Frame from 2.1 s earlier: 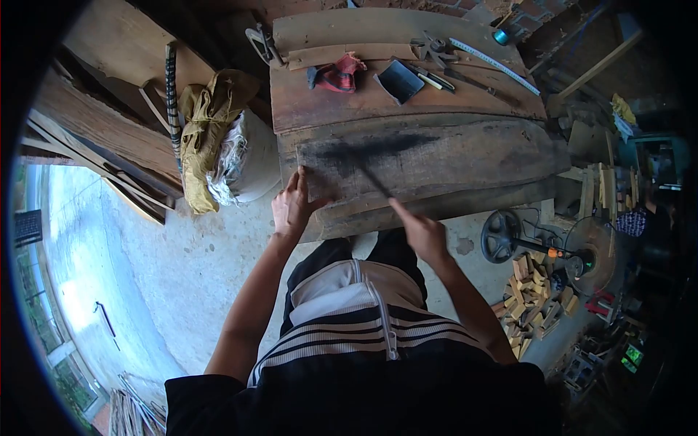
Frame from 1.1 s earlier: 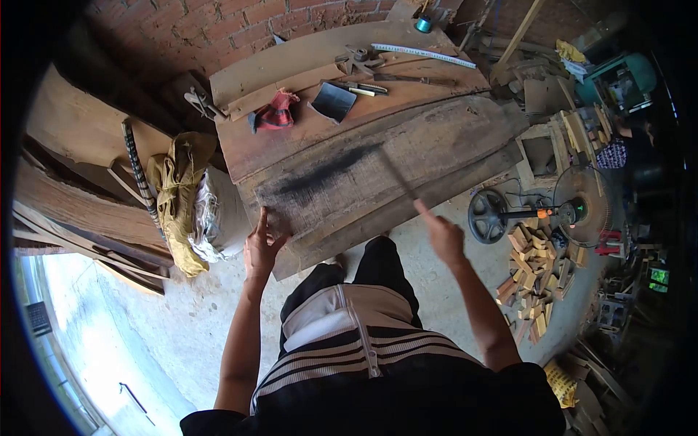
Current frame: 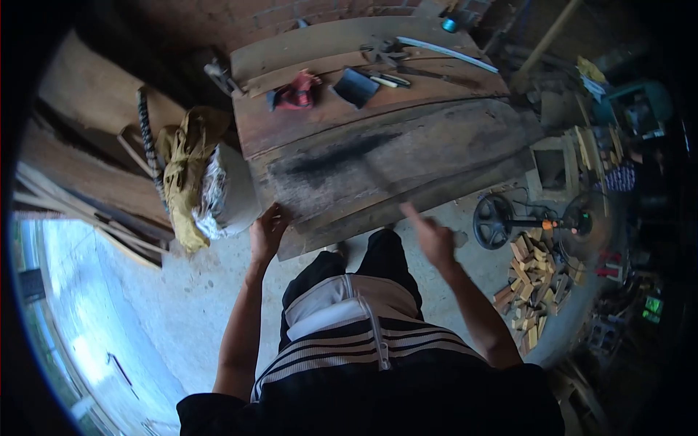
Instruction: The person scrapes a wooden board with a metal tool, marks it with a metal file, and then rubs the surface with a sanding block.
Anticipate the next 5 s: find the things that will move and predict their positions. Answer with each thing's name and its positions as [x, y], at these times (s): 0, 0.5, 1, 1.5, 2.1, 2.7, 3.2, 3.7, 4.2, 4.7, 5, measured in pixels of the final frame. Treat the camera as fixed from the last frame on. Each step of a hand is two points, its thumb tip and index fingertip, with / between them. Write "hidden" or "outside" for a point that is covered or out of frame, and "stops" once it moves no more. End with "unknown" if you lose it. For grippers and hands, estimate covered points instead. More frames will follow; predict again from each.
long metal file with white-wrapped handle: [394, 193] [400, 180] [401, 170] [416, 179] [446, 174] [434, 167] [436, 165] [435, 160] [452, 150] [467, 145] [489, 145]
left hand: [287, 219]/[277, 203] [294, 216]/[282, 188] [374, 203]/[376, 174] [411, 169]/[406, 138] [456, 165]/[435, 135] [453, 159]/[428, 128] [451, 158]/[426, 129] [455, 156]/[435, 129] [478, 141]/[458, 119] [491, 139]/[470, 117] [504, 138]/[484, 116]
right hand: [416, 225]/[406, 206] [424, 216]/[418, 192] [431, 200]/[427, 176] [466, 196]/[456, 175] [490, 181]/[483, 164] [485, 173]/[475, 156] [487, 168]/[478, 153] [494, 158]/[485, 147] [508, 153]/[498, 141] [518, 145]/[510, 135] [529, 146]/[523, 134]

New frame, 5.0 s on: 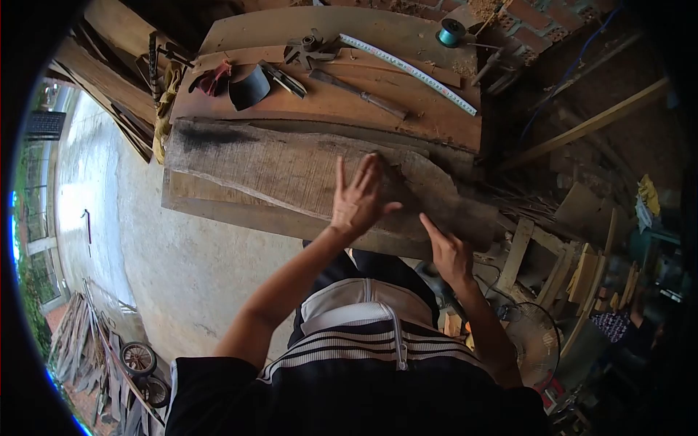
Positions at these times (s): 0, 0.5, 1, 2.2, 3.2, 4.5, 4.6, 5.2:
long metal file with white-wrapped handle: [412, 201] [428, 208] [374, 178] [351, 94] stops
wooden board with black stain: [322, 175] [322, 175] [322, 175] [311, 177] [326, 196] [314, 195] [313, 197] [307, 182]
left hand: [391, 202]/[372, 160] [414, 215]/[395, 170] [337, 205]/[317, 166] [163, 154]/[165, 161] [159, 170]/[167, 176] [166, 172]/[172, 179] [168, 174]/[164, 176] [172, 190]/[158, 192]
right hand: [430, 231]/[420, 211] [447, 242]/[440, 222] [406, 214]/[398, 192] [509, 211]/[513, 208] [492, 214]/[498, 216] [484, 189]/[498, 187] [442, 159]/[458, 145] [236, 93]/[239, 76]

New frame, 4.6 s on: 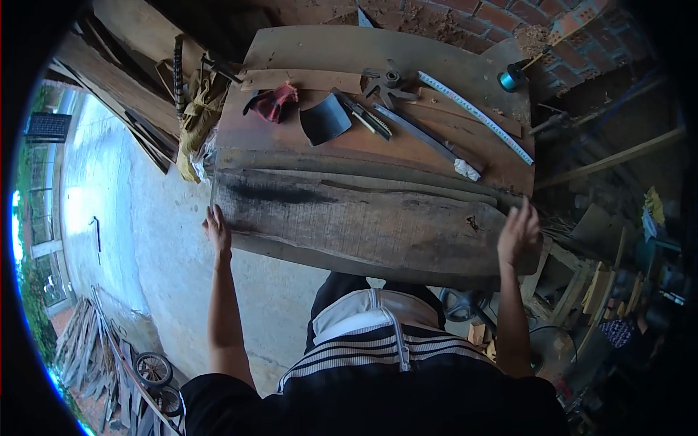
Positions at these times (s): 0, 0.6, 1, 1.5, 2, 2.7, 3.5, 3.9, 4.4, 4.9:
wooden board with black stain: [369, 227] [361, 212] stops
dark sandpaper piece: [325, 120] [320, 116] [364, 201] [421, 231] [422, 229] [280, 197] [330, 206] [233, 188] [234, 186] [281, 214]
left hand: [217, 207]/[208, 206] [227, 227]/[206, 227] [229, 213]/[209, 209] [273, 228]/[232, 217] [258, 227]/[215, 217] [250, 228]/[210, 211] stops
right hand: [512, 211]/[524, 199] [307, 123]/[309, 104] [370, 221]/[342, 200] [419, 247]/[402, 228] [423, 244]/[400, 230] [290, 207]/[264, 198] [334, 218]/[303, 207] [246, 195]/[232, 187] [246, 195]/[234, 185] [288, 222]/[267, 212]

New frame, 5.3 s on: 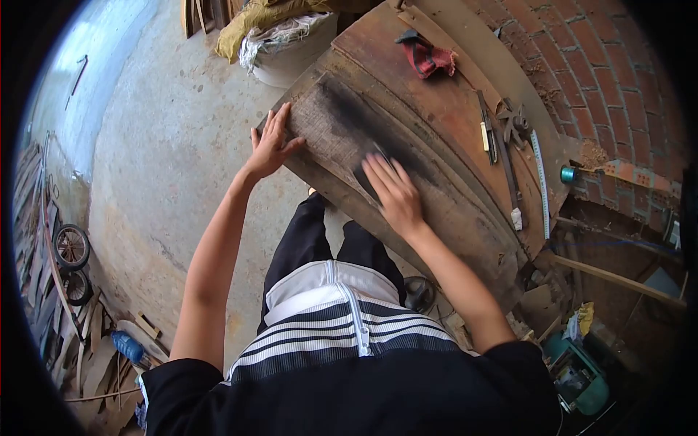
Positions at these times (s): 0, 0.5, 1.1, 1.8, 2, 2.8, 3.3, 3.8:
dark sandpaper piece: [376, 172] [323, 97] [314, 125] [379, 119] [416, 189] [421, 188] [436, 209] [373, 163]
left hand: [303, 140]/[288, 105] [295, 139]/[289, 107] [291, 138]/[280, 109] [292, 134]/[287, 108] [296, 128]/[290, 107] [296, 117]/[290, 110] stops
right hand: [377, 182]/[366, 160] [328, 117]/[319, 96] [319, 142]/[311, 122] [376, 143]/[373, 113] [408, 203]/[404, 177] [416, 201]/[414, 176] [433, 218]/[429, 191] [375, 170]/[366, 146]

